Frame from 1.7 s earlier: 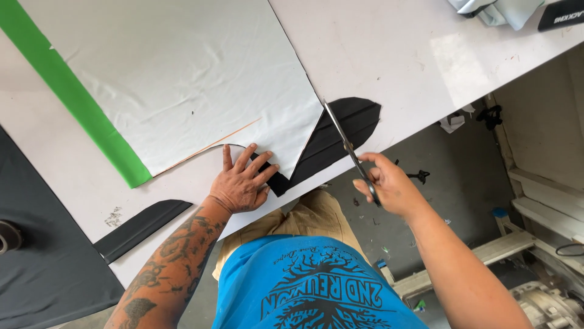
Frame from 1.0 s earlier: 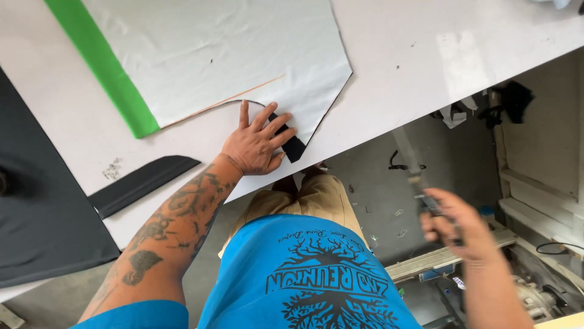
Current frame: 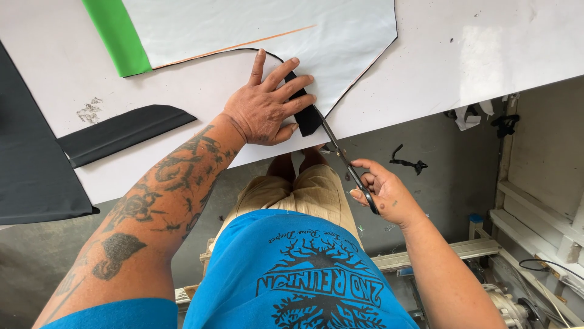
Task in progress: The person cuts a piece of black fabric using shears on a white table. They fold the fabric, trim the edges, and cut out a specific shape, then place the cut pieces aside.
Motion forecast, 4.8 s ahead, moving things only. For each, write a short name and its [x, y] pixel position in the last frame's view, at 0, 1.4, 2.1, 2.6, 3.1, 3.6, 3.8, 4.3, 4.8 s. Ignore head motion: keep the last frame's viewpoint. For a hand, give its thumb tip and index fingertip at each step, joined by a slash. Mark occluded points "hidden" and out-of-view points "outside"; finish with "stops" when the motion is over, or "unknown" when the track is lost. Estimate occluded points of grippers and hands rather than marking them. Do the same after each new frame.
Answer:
black tailor's shears: [340, 154] [332, 140] [330, 125] [331, 114] [392, 89] [471, 34] stops
long black fabric strip: [126, 133] [126, 133] [126, 133] [126, 133] [126, 133] [126, 133] [126, 133] [131, 131] [338, 152]
small black fabric scrap: [307, 117] [307, 117] [307, 117] [307, 117] [299, 104] [278, 137] [289, 185] [431, 236] outside
left hand: [295, 128]/[313, 98] [299, 126]/[286, 84] [300, 124]/[285, 85] [300, 126]/[285, 86] [302, 128]/[287, 91] [280, 142]/[281, 133] [296, 181]/[293, 171] [128, 153]/[96, 130] [313, 184]/[333, 166]
right hand: [351, 192]/[349, 165] [339, 178]/[341, 150] [345, 166]/[344, 138] [349, 155]/[347, 127] [398, 126]/[398, 89] [362, 135]/[368, 103] [295, 179]/[285, 162] [437, 226]/[427, 221] [316, 197]/[339, 120]

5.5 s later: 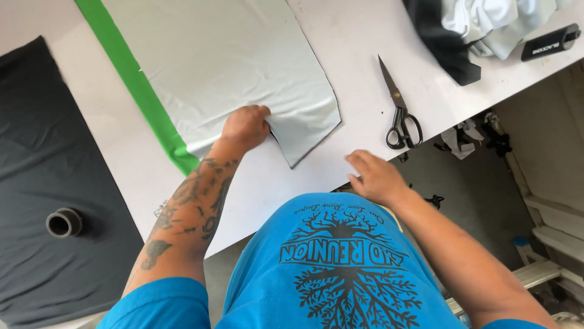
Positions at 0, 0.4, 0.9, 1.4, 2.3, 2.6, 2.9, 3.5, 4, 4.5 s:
white fabric panel with green band: [224, 64] [207, 54] [141, 64] [135, 104] stops
black fabric triangle: hidden [294, 140] [335, 106] [326, 4] outside stops
large notched black fabric piece: hidden hidden hidden hidden hidden outside outside [314, 118] [311, 127] [297, 130]
left hand: [262, 124]/[263, 119] [261, 108]/[258, 112] [151, 159]/[156, 154] [277, 69]/[259, 44] [285, 74]/[263, 50] [284, 71]/[260, 44] [221, 64]/[241, 51] [265, 168]/[259, 153] [281, 174]/[280, 153] [294, 166]/[272, 153]
right hand: [349, 176]/[347, 158] [301, 176]/[295, 151] [318, 145]/[324, 120] [313, 37]/[318, 15] unknown

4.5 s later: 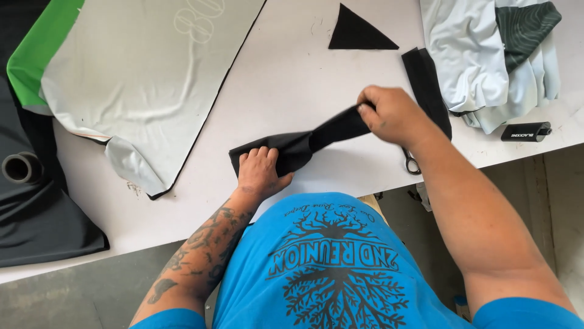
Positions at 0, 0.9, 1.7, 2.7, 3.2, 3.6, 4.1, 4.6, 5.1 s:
large notched black fabric piece: [306, 142] [317, 112] [356, 86] [270, 133] [286, 157] [284, 116] stops
left hand: [291, 175]/[273, 157] [258, 106]/[261, 102] [341, 103]/[347, 45] [234, 182]/[228, 163] [255, 176]/[249, 166] [244, 126]/[241, 120] [237, 150]/[239, 143] [239, 150]/[242, 140] [278, 183]/[282, 182]
right hand: [363, 109]/[360, 109] [372, 88]/[362, 87] [385, 69]/[381, 75] [353, 154]/[351, 154] [345, 167]/[349, 152] [331, 121]/[333, 107] [281, 160]/[284, 161] [287, 162]/[287, 161] [353, 153]/[350, 138]

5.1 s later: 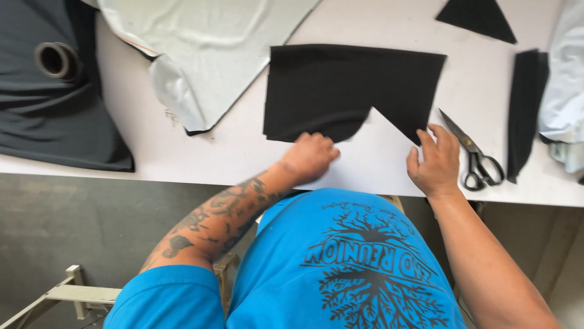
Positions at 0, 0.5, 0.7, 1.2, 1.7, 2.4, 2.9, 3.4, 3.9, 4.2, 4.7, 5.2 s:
black fabric triangle: [477, 16] [477, 16] [477, 16] [477, 16] [477, 16] [477, 16] [477, 16] [477, 16] outside outside outside outside
large notched black fabric piece: [351, 90] [350, 88] [350, 92] [331, 128] [320, 131] [316, 127] [334, 120] [356, 106] stops
left hand: [322, 157]/[327, 157] [262, 116]/[245, 111] [278, 132]/[269, 131] [277, 167]/[269, 163] [261, 162]/[266, 171] [252, 158]/[261, 173] [330, 145]/[333, 129] [353, 130]/[361, 99] [349, 122]/[351, 97] [349, 115]/[350, 90] [342, 124]/[343, 103] [339, 129]/[339, 108]
right hand: [413, 148]/[416, 132] [425, 137]/[432, 126] [402, 146]/[405, 132] [316, 102]/[323, 94] [285, 80]/[296, 77] [285, 72]/[294, 77] [400, 85]/[404, 81] [463, 42]/[467, 41] [461, 19]/[454, 28] [470, 18]/[458, 16] [456, 30]/[453, 19] [458, 30]/[456, 39]

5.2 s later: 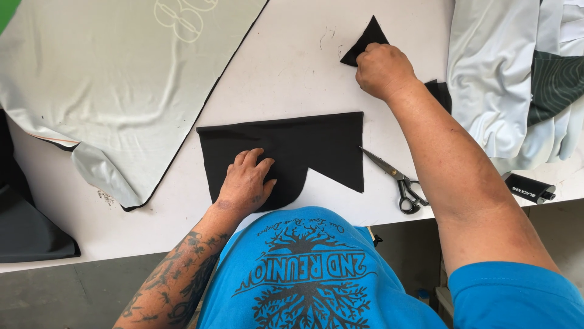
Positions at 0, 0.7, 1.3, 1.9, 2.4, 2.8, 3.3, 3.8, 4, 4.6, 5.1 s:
black fabric triangle: [367, 42] [398, 61] [280, 181] [276, 157] [275, 168] [274, 175] stops
left hand: [273, 182]/[271, 161] [319, 154]/[314, 133] [272, 189]/[277, 189] [251, 159]/[249, 157] [237, 179]/[238, 178] [237, 191]/[236, 194] [236, 192]/[236, 194] stops
right hand: [370, 69]/[371, 77] [402, 71]/[400, 70] [295, 195]/[290, 176] [295, 171]/[293, 175] [297, 184]/[298, 185] [300, 191]/[301, 191] [318, 195]/[308, 188] [310, 204]/[303, 192] [311, 204]/[305, 193] [311, 211]/[302, 193] [312, 200]/[304, 181]

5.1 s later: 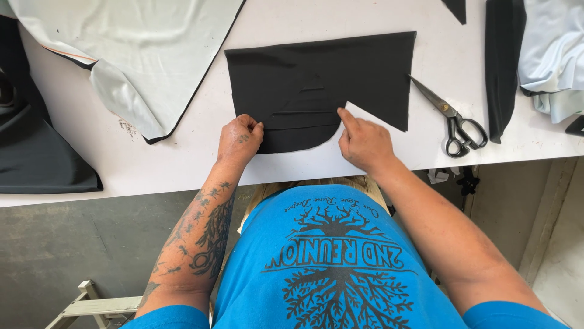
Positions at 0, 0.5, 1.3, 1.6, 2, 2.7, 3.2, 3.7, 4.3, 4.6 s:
black fabric triangle: [306, 108] [299, 107] [295, 115] stops
black fabric triangle: [456, 8] [456, 8] [456, 8] outside outside [279, 104] [267, 62] [272, 61] [267, 69] [262, 80]
left hand: [258, 124]/[258, 130] [258, 125]/[257, 132] [259, 124]/[251, 128] [248, 120]/[241, 127] [245, 80]/[242, 69] [262, 109]/[266, 115] [244, 96]/[254, 85] [250, 78]/[242, 69] [251, 96]/[249, 92] [241, 95]/[243, 90]
right hand: [348, 131]/[340, 109] [334, 112]/[320, 90] [393, 56]/[393, 46] outside outside [314, 112]/[312, 109] [313, 62]/[306, 64] [314, 60]/[318, 50] [309, 76]/[309, 73] [305, 82]/[300, 79]

